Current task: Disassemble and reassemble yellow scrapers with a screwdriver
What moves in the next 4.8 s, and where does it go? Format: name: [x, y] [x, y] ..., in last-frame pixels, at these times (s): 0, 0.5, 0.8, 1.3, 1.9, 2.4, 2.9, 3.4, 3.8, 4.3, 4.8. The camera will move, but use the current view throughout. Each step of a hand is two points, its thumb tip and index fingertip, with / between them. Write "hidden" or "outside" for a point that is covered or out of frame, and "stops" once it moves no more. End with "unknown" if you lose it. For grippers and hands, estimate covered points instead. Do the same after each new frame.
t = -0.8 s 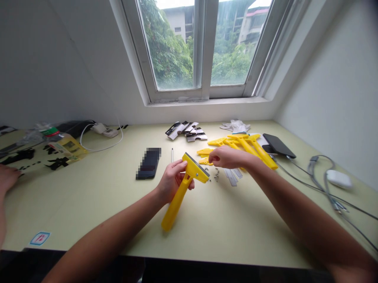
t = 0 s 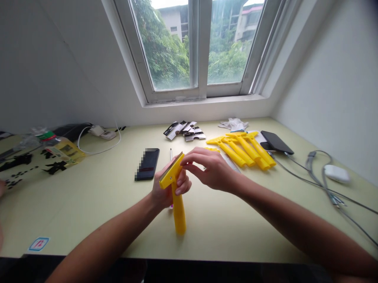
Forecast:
yellow scraper: [177, 193] [175, 192] [176, 192] [180, 184] [182, 181] [180, 181] [158, 162] [157, 166] [171, 182] stops
purple-handled screwdriver: [171, 204] [171, 204] [171, 204] [171, 204] [171, 204] [171, 204] [171, 204] [184, 163] [220, 131] [209, 138] [202, 141]
small metal screw: [181, 164] [182, 163] [184, 161] [188, 156] [190, 155] [187, 154] hidden hidden hidden hidden hidden
left hand: [178, 160]/[181, 175] [179, 160]/[182, 171] [179, 158]/[184, 164] [175, 163]/[187, 154] [186, 165]/[192, 160] [185, 161]/[188, 161] [158, 143]/[158, 141] [161, 146]/[161, 143] [179, 158]/[178, 158] [181, 160]/[181, 160] [181, 161]/[181, 160]
right hand: [186, 166]/[183, 167] [187, 164]/[185, 166] [187, 161]/[185, 162] [191, 156]/[189, 157] [192, 154]/[193, 151] [189, 152]/[191, 143] [185, 192]/[167, 190] [193, 167]/[186, 164] [243, 128]/[260, 110] [236, 135]/[250, 115] [232, 139]/[243, 120]

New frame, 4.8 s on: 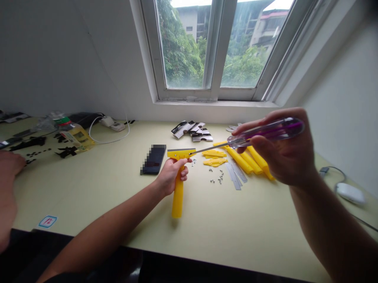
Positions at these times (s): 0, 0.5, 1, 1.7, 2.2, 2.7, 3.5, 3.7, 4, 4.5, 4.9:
purple-handled screwdriver: [243, 140] [250, 146] [255, 145] [238, 141] [239, 139] [238, 143] [238, 144] [238, 144] [237, 143] [232, 142] [237, 144]
right hand: [251, 143]/[266, 126] [240, 147]/[264, 139] [245, 145]/[267, 117] [245, 137]/[244, 123] [246, 133]/[246, 125] [244, 138]/[247, 128] [245, 141]/[247, 116] [244, 144]/[247, 116] [244, 143]/[243, 120] [241, 142]/[240, 127] [246, 149]/[245, 136]

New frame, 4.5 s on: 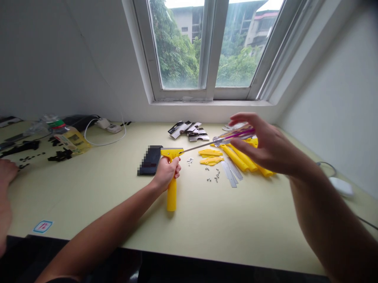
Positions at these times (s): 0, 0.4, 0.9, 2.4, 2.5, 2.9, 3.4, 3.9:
purple-handled screwdriver: [221, 140] [224, 141] [232, 139] [224, 142] [229, 143] [209, 132] [200, 150] [215, 141]
left hand: [184, 157]/[180, 159] [183, 156]/[180, 159] [184, 156]/[181, 159] [182, 153]/[177, 153] [180, 151]/[176, 152] [184, 153]/[184, 157] [187, 155]/[187, 160] [175, 151]/[181, 155]
right hand: [233, 140]/[233, 126] [238, 146]/[237, 134] [242, 137]/[253, 133] [235, 143]/[230, 141] [241, 142]/[236, 139] [222, 135]/[217, 132] [211, 150]/[207, 146] [225, 145]/[222, 141]

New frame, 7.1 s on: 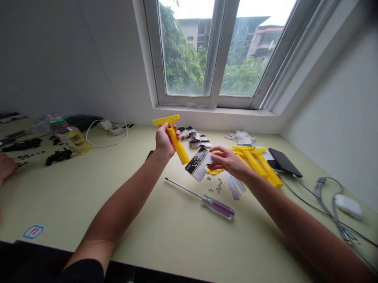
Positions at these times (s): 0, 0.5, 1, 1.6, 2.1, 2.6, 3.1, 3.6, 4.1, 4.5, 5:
yellow scraper: [175, 139] [168, 138] [174, 140] [184, 139] [190, 141] [195, 142] [194, 146] [210, 163] [218, 169] [221, 172] [218, 171]
black and white cardboard sleeve: [199, 164] [193, 166] [194, 166] [195, 164] [200, 161] [202, 162] [200, 165] [209, 154] [216, 150] [216, 149] [218, 146]
left hand: [169, 122]/[171, 124] [160, 123]/[164, 126] [164, 121]/[165, 126] [180, 123]/[179, 124] [186, 126]/[186, 120] [192, 129]/[192, 129] [192, 131]/[192, 132] [204, 140]/[204, 140] [203, 139]/[203, 135] [212, 154]/[211, 147] [212, 141]/[211, 145]
right hand: [210, 156]/[210, 152] [207, 159]/[210, 160] [209, 158]/[210, 160] [209, 158]/[211, 160] [212, 151]/[214, 156] [211, 154]/[219, 158] [205, 167]/[206, 151] [210, 156]/[212, 150] [218, 150]/[230, 136] [221, 147]/[225, 141] [227, 143]/[229, 142]

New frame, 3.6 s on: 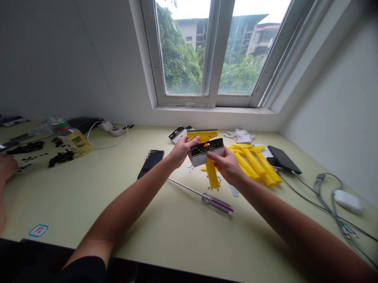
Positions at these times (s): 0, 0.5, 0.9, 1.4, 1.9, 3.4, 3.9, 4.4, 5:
yellow scraper: [209, 160] [217, 166] [220, 169] [216, 167] [208, 174] hidden [201, 161] [199, 164] [172, 161]
black and white cardboard sleeve: [207, 152] [214, 147] [215, 147] [216, 144] [212, 149] hidden [195, 138] [193, 141] [173, 144]
left hand: [202, 138]/[203, 138] [201, 137]/[202, 133] [211, 152]/[210, 145] [210, 139]/[209, 143] [206, 139]/[202, 140] unknown
right hand: [209, 153]/[210, 147] [216, 147]/[229, 133] [219, 144]/[223, 139] [225, 140]/[226, 139] [220, 144]/[223, 145] [202, 177]/[203, 176] [201, 159]/[199, 155] [197, 167]/[197, 165] [193, 180]/[192, 174]

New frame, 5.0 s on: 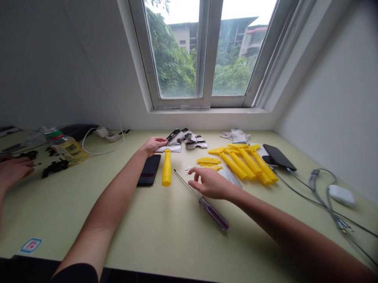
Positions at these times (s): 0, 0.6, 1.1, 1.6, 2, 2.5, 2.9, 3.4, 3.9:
yellow scraper: [168, 164] [156, 169] [167, 170] stops
black and white cardboard sleeve: [168, 147] [156, 151] [167, 154] stops
dark smartphone with lit screen: [149, 171] [149, 171] [149, 171] [149, 171] [148, 170] [145, 175] [144, 192] [143, 192] [115, 198]
left hand: [172, 142]/[169, 142] [158, 147]/[155, 146] [166, 150]/[165, 150] [169, 147]/[168, 147] [152, 166]/[143, 155] [149, 186]/[133, 169] [148, 203]/[128, 182] [146, 205]/[125, 185] [120, 206]/[97, 190]
right hand: [189, 182]/[188, 176] [198, 193]/[196, 183] [197, 189]/[197, 183] [198, 189]/[197, 183] [199, 184]/[197, 178] [201, 185]/[199, 178] stops

